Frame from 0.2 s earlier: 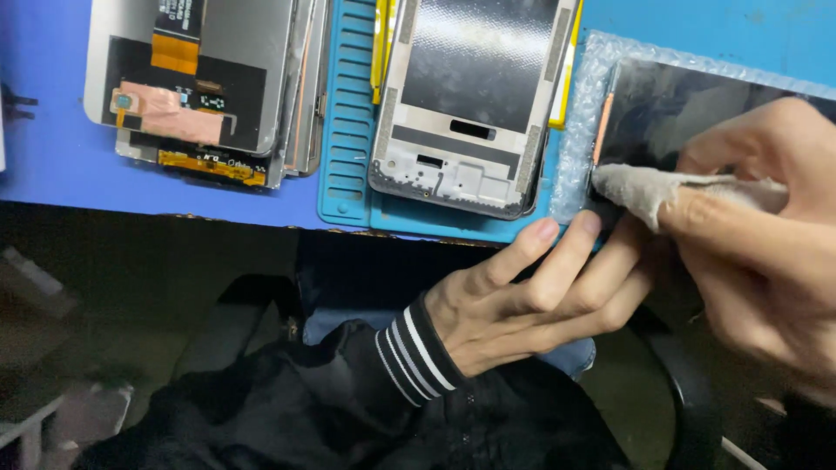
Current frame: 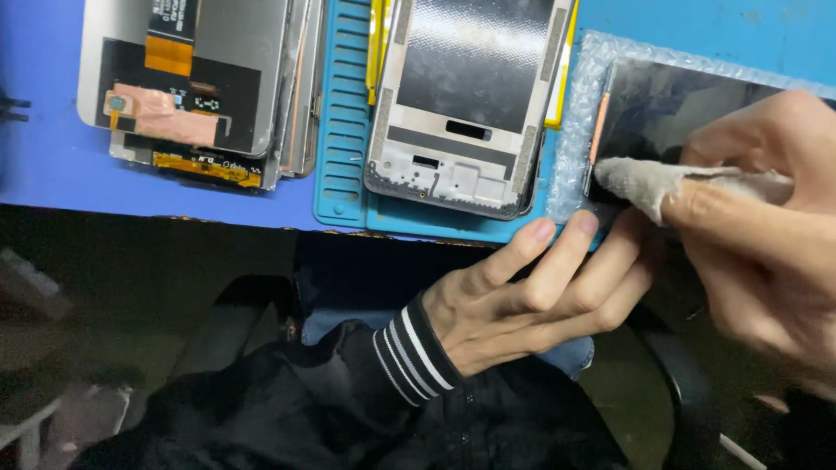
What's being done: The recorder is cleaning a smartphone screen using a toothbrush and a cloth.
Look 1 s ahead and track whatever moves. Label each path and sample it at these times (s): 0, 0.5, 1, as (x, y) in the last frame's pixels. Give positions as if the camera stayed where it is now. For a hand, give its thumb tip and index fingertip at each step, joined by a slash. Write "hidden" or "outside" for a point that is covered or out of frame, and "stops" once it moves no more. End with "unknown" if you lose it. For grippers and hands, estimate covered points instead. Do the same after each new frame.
white cleaning cloth: (660, 187) (710, 222) (652, 197)
right hand: (683, 214)/(620, 176) (725, 264)/(694, 219) (679, 227)/(624, 187)

